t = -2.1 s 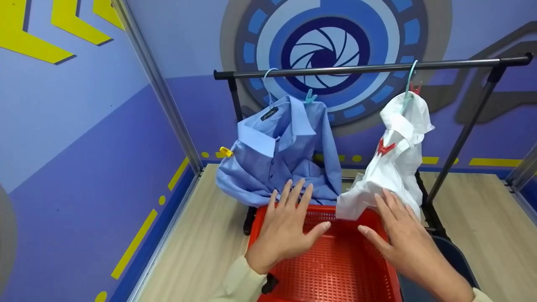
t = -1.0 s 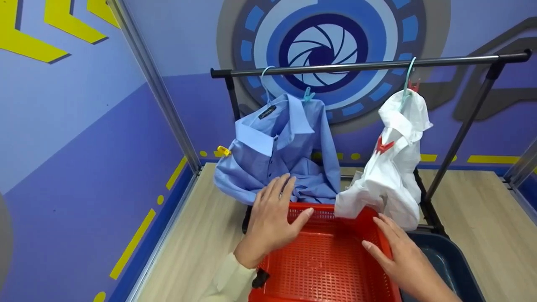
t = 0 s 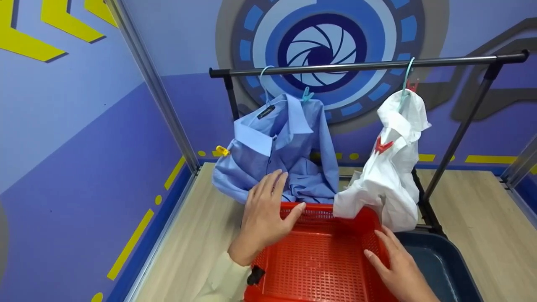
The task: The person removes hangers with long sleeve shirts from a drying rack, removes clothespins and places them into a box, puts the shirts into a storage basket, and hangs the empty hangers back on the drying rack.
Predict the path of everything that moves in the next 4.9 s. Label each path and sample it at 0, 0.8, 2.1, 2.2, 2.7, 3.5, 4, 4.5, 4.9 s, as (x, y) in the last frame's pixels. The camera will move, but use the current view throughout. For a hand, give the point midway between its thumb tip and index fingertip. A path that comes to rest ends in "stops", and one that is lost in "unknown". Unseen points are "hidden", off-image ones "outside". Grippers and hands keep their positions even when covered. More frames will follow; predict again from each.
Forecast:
left hand: (299, 191) (293, 187) (280, 178) (279, 177) (272, 172) (264, 163) (256, 158) (249, 155) (244, 152)
right hand: (370, 242) (373, 250) (380, 255) stops

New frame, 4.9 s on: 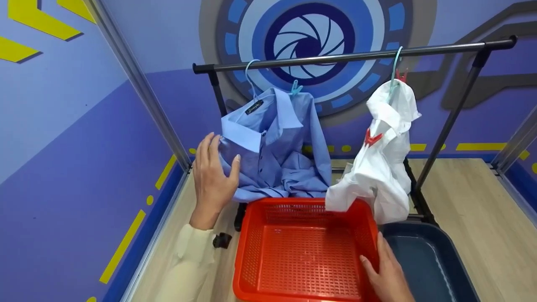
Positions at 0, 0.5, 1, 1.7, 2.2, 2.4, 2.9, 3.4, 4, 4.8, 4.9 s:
blue long sleeve shirt: (269, 146) (269, 146) (269, 146) (269, 146) (269, 146) (269, 146) (269, 146) (269, 146) (279, 147) stops
light blue hanger: (254, 95) (254, 95) (254, 95) (254, 95) (254, 95) (254, 95) (254, 95) (254, 95) (262, 95) stops
yellow clothespin: (211, 149) (211, 149) (211, 149) (211, 149) (211, 149) (211, 149) (211, 149) (211, 149) (229, 155) stops
left hand: (232, 150) (225, 147) (219, 148) (218, 151) (220, 150) (222, 151) (227, 156) (237, 158) (243, 166) stops

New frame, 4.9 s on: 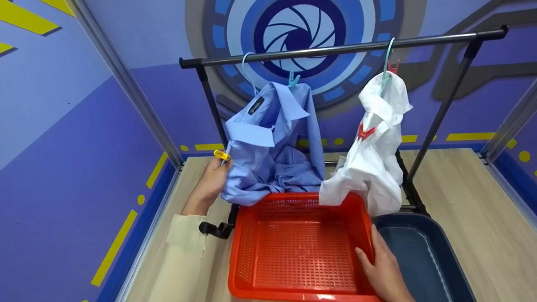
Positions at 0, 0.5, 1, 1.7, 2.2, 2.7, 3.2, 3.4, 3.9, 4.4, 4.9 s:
blue long sleeve shirt: (273, 143) (273, 143) (272, 140) (270, 137) (268, 137) (267, 141) (264, 141) (264, 143) (261, 151) (260, 162) (258, 174)
light blue hanger: (256, 91) (256, 90) (255, 87) (248, 82) (245, 82) (245, 88) (238, 86) (238, 89) (232, 99) (232, 116) (230, 132)
teal clothespin: (294, 80) (292, 80) (292, 78) (287, 68) (287, 67) (291, 71) (288, 68) (290, 69) (285, 78) (287, 93) (284, 109)
yellow clothespin: (222, 155) (221, 155) (217, 153) (209, 151) (205, 156) (199, 163) (191, 165) (189, 168) (185, 179) (183, 193) (180, 207)
left hand: (236, 162) (235, 157) (233, 155) (228, 153) (222, 155) (219, 159) (210, 163) (211, 167) (208, 179) (208, 192) (206, 206)

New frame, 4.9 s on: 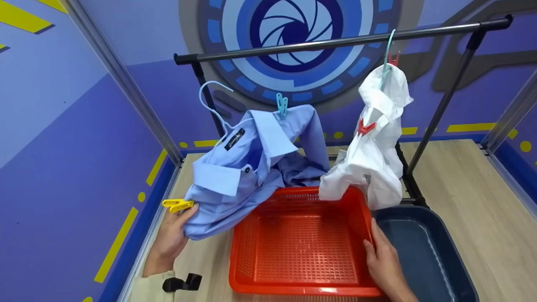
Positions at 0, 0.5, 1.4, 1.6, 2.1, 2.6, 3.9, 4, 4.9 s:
blue long sleeve shirt: (257, 169) (259, 182) (278, 192) (281, 194) (285, 196) (291, 196) stops
light blue hanger: (227, 128) (240, 146) (274, 186) (277, 194) (297, 222) (313, 228) (323, 237) stops
teal clothespin: (282, 104) (298, 127) (331, 175) (335, 186) (346, 207) (355, 210) (362, 212) stops
yellow clothespin: (178, 205) (182, 217) (198, 233) (199, 238) (210, 242) (223, 242) (238, 246) stops
left hand: (205, 203) (208, 217) (225, 237) (226, 243) (231, 249) (244, 249) (254, 249) stops

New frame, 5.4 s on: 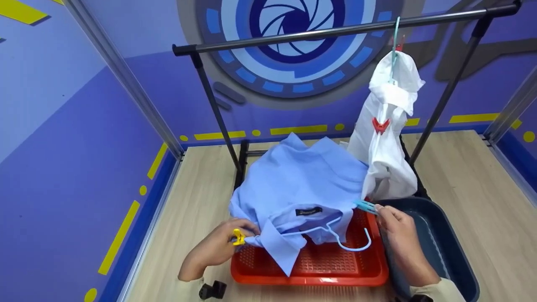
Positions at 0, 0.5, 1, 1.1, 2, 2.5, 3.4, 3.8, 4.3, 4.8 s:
light blue hanger: (323, 226) (322, 225) (322, 225) (322, 225) (322, 225) (322, 224) (321, 224) (321, 224) (321, 224) (316, 210)
teal clothespin: (366, 206) (373, 208) (385, 207) (388, 208) (401, 203) (400, 206) (392, 219) stops
right hand: (384, 218) (390, 220) (397, 217) (398, 217) (406, 212) (408, 212) (402, 224) (402, 225) (404, 219) (377, 216)

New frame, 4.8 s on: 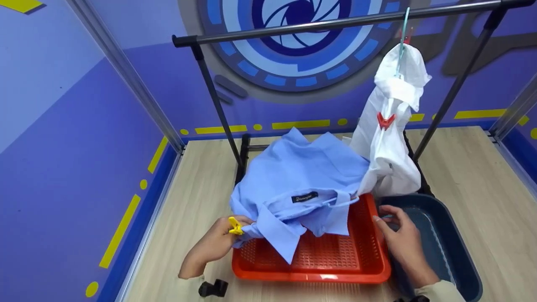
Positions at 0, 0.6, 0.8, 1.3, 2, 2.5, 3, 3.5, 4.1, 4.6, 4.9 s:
blue long sleeve shirt: (295, 185) (289, 181) (283, 177) (278, 177) (287, 181) stops
light blue hanger: (318, 206) (296, 182) (285, 166) (289, 171) (319, 183) (328, 187) (332, 187) (332, 187) (334, 187) stops
yellow clothespin: (236, 226) (215, 216) (206, 212) (203, 216) (251, 227) (272, 237) (286, 242) (288, 244) (291, 244) (297, 242) (297, 242)
left hand: (251, 234) (234, 220) (227, 214) (216, 205) (251, 214) (268, 228) (282, 234) (286, 236) (289, 236) (293, 235) (297, 236)
right hand: (379, 213) (375, 218) (376, 218) (375, 218) (376, 218) (375, 218) (375, 218) (378, 212) (340, 231) (314, 247) (305, 251)

